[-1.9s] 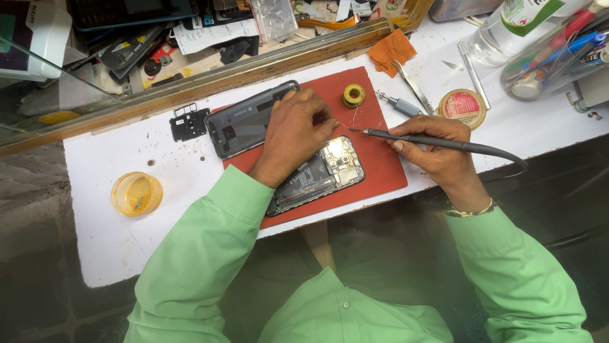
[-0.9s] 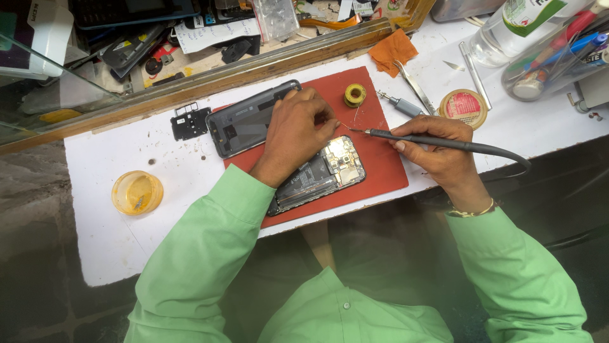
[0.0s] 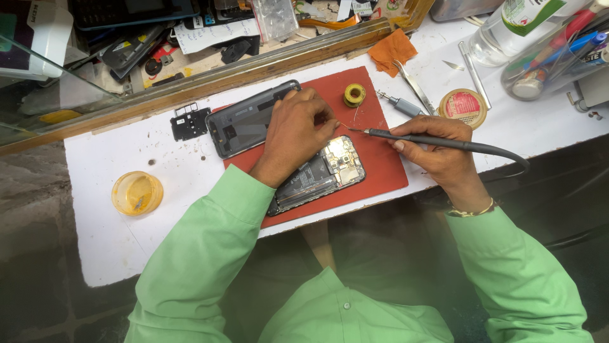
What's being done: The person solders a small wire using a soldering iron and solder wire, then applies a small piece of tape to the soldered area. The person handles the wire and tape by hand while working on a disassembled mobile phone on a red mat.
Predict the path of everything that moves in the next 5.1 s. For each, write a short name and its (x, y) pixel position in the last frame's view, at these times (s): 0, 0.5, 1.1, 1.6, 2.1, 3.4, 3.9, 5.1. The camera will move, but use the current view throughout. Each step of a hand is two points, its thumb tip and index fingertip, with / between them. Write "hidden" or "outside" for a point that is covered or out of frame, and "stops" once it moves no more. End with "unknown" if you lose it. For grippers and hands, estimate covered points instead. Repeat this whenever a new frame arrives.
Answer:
left hand: (334, 125)/(327, 123) (336, 125)/(328, 123) (336, 125)/(329, 123) (336, 125)/(327, 123) (335, 123)/(328, 122) (323, 132)/(329, 127) stops

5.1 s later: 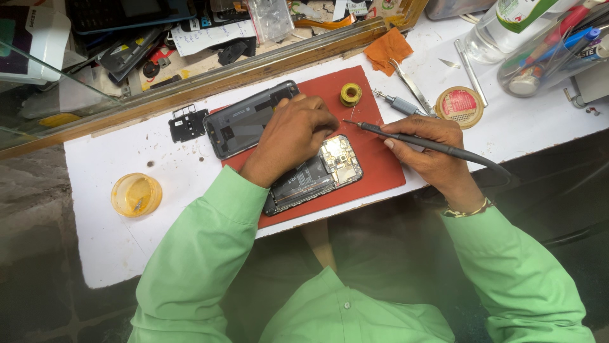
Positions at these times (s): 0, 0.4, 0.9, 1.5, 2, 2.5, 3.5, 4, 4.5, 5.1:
left hand: (325, 132)/(333, 129) (330, 126)/(332, 119) (321, 102)/(329, 93) (317, 103)/(337, 84) (325, 106)/(325, 97) (329, 111)/(323, 107) (330, 119)/(327, 116) stops
right hand: (388, 142)/(387, 128) (393, 136)/(395, 121) (396, 131)/(397, 116) (395, 132)/(396, 118) (394, 132)/(396, 118) (394, 136)/(396, 122) (390, 140)/(389, 127) stops

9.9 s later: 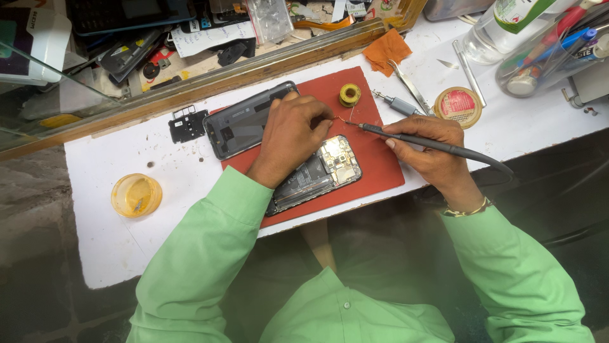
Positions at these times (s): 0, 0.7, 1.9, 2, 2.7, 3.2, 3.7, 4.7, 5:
short thin wire: (339, 118) (336, 121) (334, 132) (333, 131) hidden hidden (337, 124) hidden hidden
left hand: (329, 123)/(329, 121) (325, 123)/(330, 119) (329, 133)/(331, 130) (327, 130)/(330, 127) (322, 134)/(334, 126) (329, 139)/(326, 135) (332, 131)/(329, 127) (327, 134)/(330, 133) (328, 134)/(331, 133)

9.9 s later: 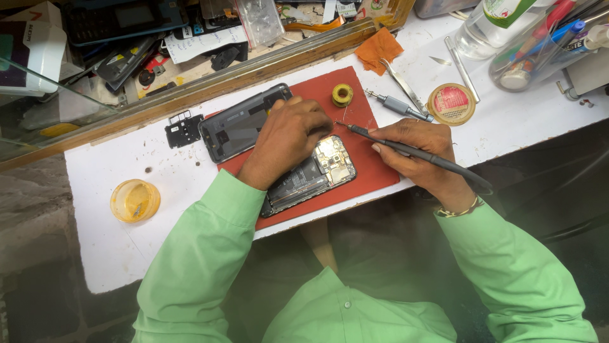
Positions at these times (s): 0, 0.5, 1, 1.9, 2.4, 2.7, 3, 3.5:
dark gray soldering iron: (409, 150) (409, 152) (409, 151) (409, 151) (416, 144) (420, 141) (422, 140) (581, 174)
left hand: (325, 133)/(326, 132) (326, 132)/(326, 132) (326, 132)/(327, 132) (325, 132)/(327, 133) (324, 133)/(326, 132) (325, 132)/(324, 129) (326, 126)/(326, 115) (304, 135)/(302, 129)
right hand: (376, 146)/(375, 130) (376, 147)/(374, 132) (376, 148)/(374, 131) (376, 147)/(375, 131) (382, 140)/(382, 125) (387, 136)/(389, 122) (390, 134)/(391, 121) (571, 181)/(574, 171)

